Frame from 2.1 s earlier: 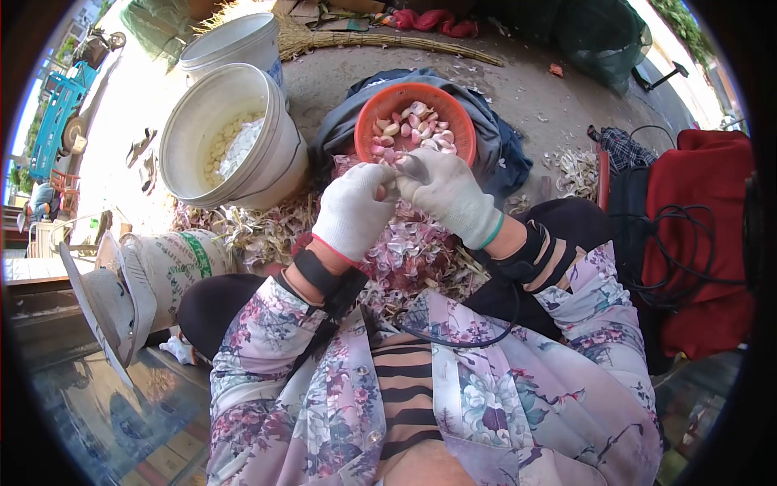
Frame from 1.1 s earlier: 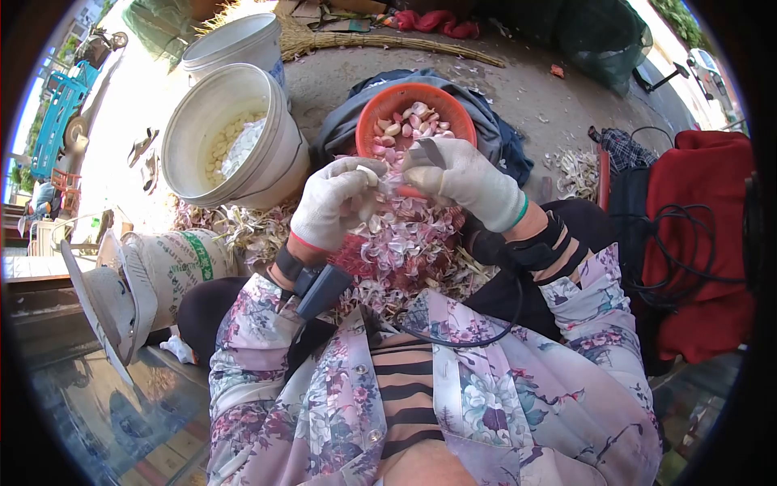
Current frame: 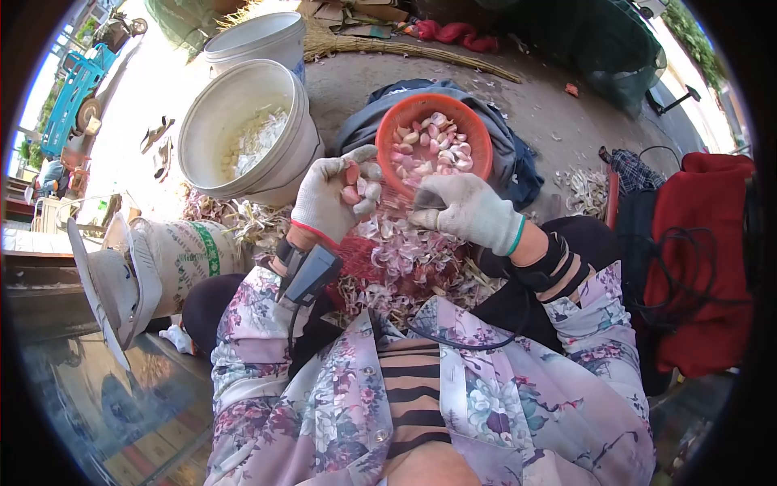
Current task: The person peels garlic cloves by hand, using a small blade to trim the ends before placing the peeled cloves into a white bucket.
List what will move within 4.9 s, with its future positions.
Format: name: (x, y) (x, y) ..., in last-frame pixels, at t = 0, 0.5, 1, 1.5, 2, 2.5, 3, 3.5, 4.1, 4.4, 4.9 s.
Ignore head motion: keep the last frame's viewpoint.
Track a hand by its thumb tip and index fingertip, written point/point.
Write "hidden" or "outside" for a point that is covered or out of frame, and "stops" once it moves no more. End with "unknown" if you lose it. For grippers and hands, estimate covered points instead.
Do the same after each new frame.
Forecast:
small metal blade: (425, 204) (412, 193) (412, 191) (406, 198) (418, 189) (433, 178) (442, 168) (447, 162) (447, 163) (429, 184) (443, 169)
garlic clove: (352, 174) (405, 187) (406, 187) (400, 190) (394, 184) (395, 185) (406, 185) (412, 187) (410, 184) (407, 191) (407, 198)
left hand: (343, 162)/(375, 152) (391, 181)/(411, 186) (393, 180)/(407, 192) (389, 182)/(406, 184) (385, 182)/(404, 189) (389, 168)/(423, 180) (409, 191)/(416, 192) (411, 193)/(420, 188) (417, 184)/(414, 192) (419, 198)/(412, 198) (415, 204)/(408, 201)
right hand: (414, 222)/(424, 205) (415, 207)/(420, 189) (420, 210)/(420, 202) (412, 208)/(420, 202) (393, 275)/(396, 262) (412, 190)/(415, 177) (423, 180)/(422, 184) (428, 174)/(425, 179) (429, 171)/(432, 174) (415, 193)/(420, 180) (422, 180)/(429, 179)

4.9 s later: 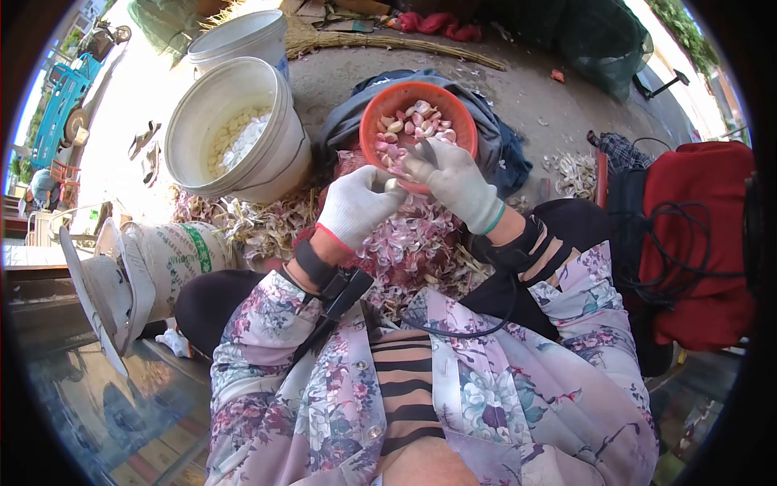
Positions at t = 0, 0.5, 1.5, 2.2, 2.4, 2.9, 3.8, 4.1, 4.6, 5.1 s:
small metal blade: (426, 153) (416, 162) (440, 137) (421, 164) (396, 237) (399, 186) (404, 171) (405, 176) (399, 184) (400, 195)
garlic clove: (392, 185) (396, 186) (394, 184) (247, 112) hidden hidden hidden hidden hidden hidden
garlic clove: hidden hidden hidden hidden (278, 164) (355, 179) (386, 174) (390, 175) (384, 179) (389, 190)
left hand: (400, 190)/(393, 187) (402, 191)/(395, 188) (398, 183)/(407, 178) (244, 121)/(257, 114) (260, 133)/(285, 128) (344, 160)/(366, 149) (381, 174)/(397, 172) (382, 177)/(397, 176) (373, 174)/(387, 177) (383, 181)/(391, 186)
right hand: (405, 164)/(412, 164) (405, 170)/(411, 172) (421, 141)/(418, 144) (403, 174)/(402, 178) (401, 242)/(390, 234) (392, 197)/(393, 189) (395, 183)/(405, 175) (394, 189)/(402, 175) (406, 196)/(411, 183) (406, 207)/(416, 200)

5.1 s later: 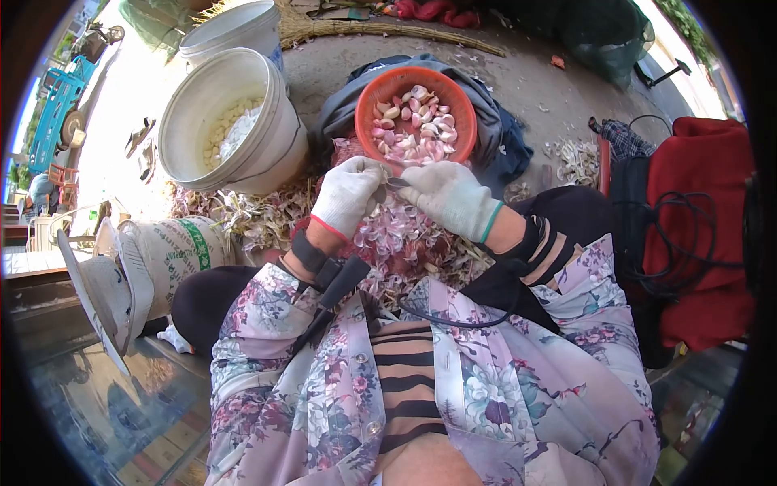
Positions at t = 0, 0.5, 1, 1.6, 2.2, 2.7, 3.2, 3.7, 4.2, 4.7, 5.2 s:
small metal blade: (397, 182) (400, 165) (403, 165) (416, 144) (404, 160) (405, 185) (402, 195) (401, 182) (405, 141) (417, 138) (417, 146)
garlic clove: (385, 177) (381, 162) (387, 160) (392, 167) (385, 164) (395, 183) (380, 174) (363, 164) (362, 153) (385, 154) (392, 164)
garlic clove: hidden hidden hidden hidden hidden hidden hidden hidden (340, 162) (361, 166) hidden
left hand: (379, 168)/(387, 174) (373, 162)/(387, 161) (382, 162)/(385, 160) (399, 165)/(394, 159) (385, 169)/(381, 159) (384, 189)/(387, 179) (379, 200)/(384, 191) (364, 164)/(368, 157) (364, 159)/(369, 144) (386, 161)/(389, 149) (382, 160)/(393, 162)
right hand: (403, 194)/(413, 188) (400, 172)/(404, 191) (405, 173)/(412, 182) (404, 157)/(404, 162) (401, 172)/(402, 157) (407, 198)/(410, 191) (407, 208)/(408, 201) (404, 195)/(407, 192) (401, 150)/(398, 158) (399, 152)/(397, 156) (403, 154)/(405, 157)

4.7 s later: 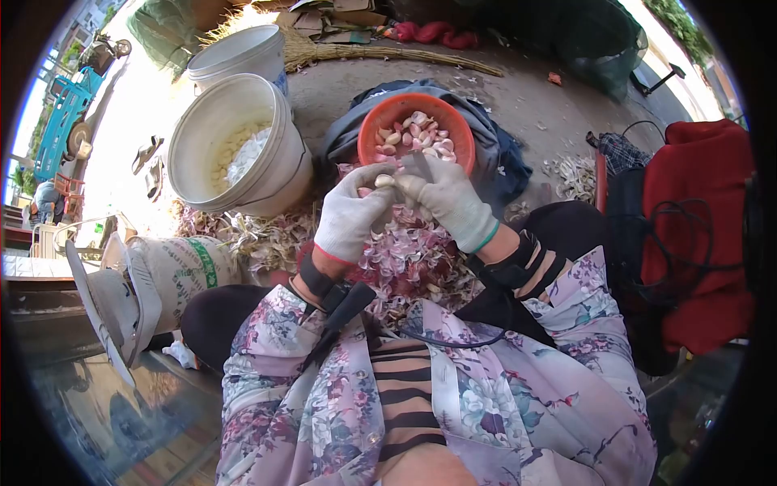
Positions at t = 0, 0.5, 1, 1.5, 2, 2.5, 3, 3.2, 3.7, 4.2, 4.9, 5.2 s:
small metal blade: (416, 165) (416, 172) (420, 169) (425, 169) (412, 186) (418, 178) (413, 186) (416, 177) stops
garlic clove: (386, 181) (394, 190) (389, 186) (389, 191) (391, 192) (389, 197) (394, 197) (391, 196) (388, 188) (387, 188) (396, 194) (398, 194)
garlic clove: (364, 192) hidden hidden hidden (371, 197) (373, 200) (378, 203) (369, 197) hidden hidden hidden hidden
left hand: (387, 188)/(391, 175) (384, 186)/(394, 188) (379, 184)/(388, 182) (384, 189)/(396, 189) (395, 198)/(392, 188) (396, 202)/(386, 190) (396, 207)/(387, 196) (398, 197)/(390, 192) (390, 190)/(396, 178) (388, 196)/(389, 176) (395, 202)/(396, 186) (398, 204)/(395, 188)
right hand: (399, 179)/(397, 183) (404, 180)/(406, 183) (402, 180)/(399, 184) (406, 176)/(409, 175) (396, 206)/(388, 200) (400, 195)/(411, 187) (401, 193)/(409, 190) (404, 189)/(411, 188) (409, 189)/(408, 185) (404, 187)/(398, 188) (407, 189)/(404, 190) (407, 190)/(405, 194)

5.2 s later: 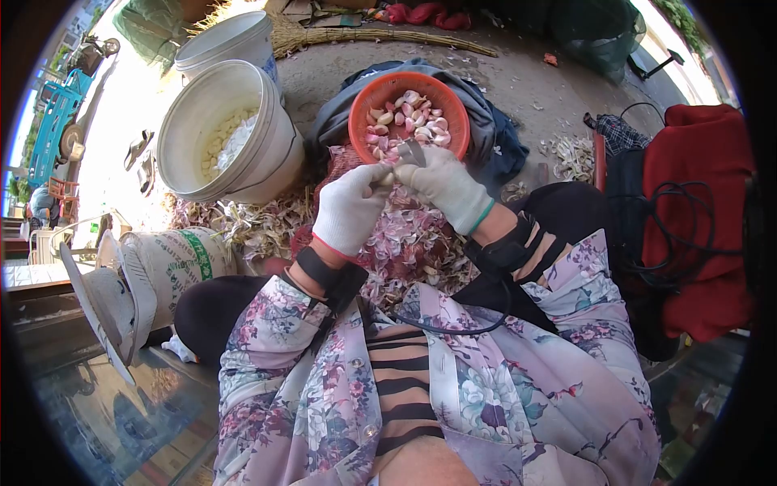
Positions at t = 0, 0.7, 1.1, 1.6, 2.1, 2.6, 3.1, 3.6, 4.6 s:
small metal blade: (413, 154) (389, 193) (376, 235) (357, 231) (379, 168) (366, 164) (376, 157) (378, 174) (385, 183)
garlic clove: (390, 174) (316, 141) hidden hidden hidden hidden hidden hidden hidden
garlic clove: hidden hidden hidden hidden hidden hidden (353, 165) (354, 169) (361, 178)
left hand: (390, 184)/(386, 167) (313, 144)/(326, 137) (202, 132)/(207, 139) (263, 129)/(279, 125) (338, 161)/(358, 147) (356, 162)/(366, 155) (340, 165)/(351, 167) (342, 164)/(357, 166) (352, 172)/(372, 172)
right hand: (398, 169)/(397, 173) (370, 215)/(376, 219) (366, 254)/(372, 241) (354, 246)/(353, 228) (359, 181)/(355, 169) (357, 175)/(356, 181) (366, 172)/(366, 161) (378, 185)/(380, 197) (385, 196)/(385, 209)

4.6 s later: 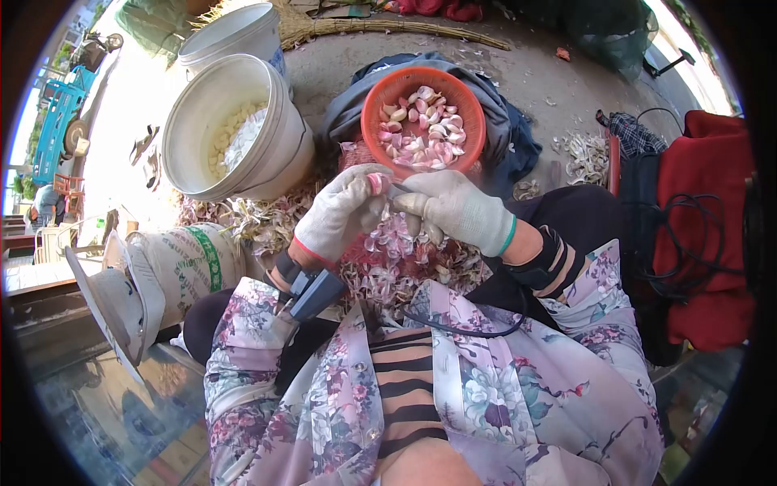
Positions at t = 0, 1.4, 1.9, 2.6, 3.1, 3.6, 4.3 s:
small metal blade: (402, 188) (415, 163) (413, 162) (413, 164) (415, 184) (407, 199) (506, 124)
garlic clove: (378, 183) (386, 179) (387, 184) (386, 181) (357, 176) (251, 135) hidden
left hand: (368, 178)/(388, 177) (379, 174)/(387, 179) (386, 182)/(387, 187) (383, 180)/(391, 183) (345, 158)/(378, 164) (227, 128)/(273, 116) (295, 119)/(322, 116)
right hand: (402, 202)/(401, 215) (402, 175)/(406, 170) (401, 177)/(405, 175) (401, 178)/(404, 178) (405, 206)/(397, 200) (398, 215)/(401, 202) (486, 137)/(485, 128)

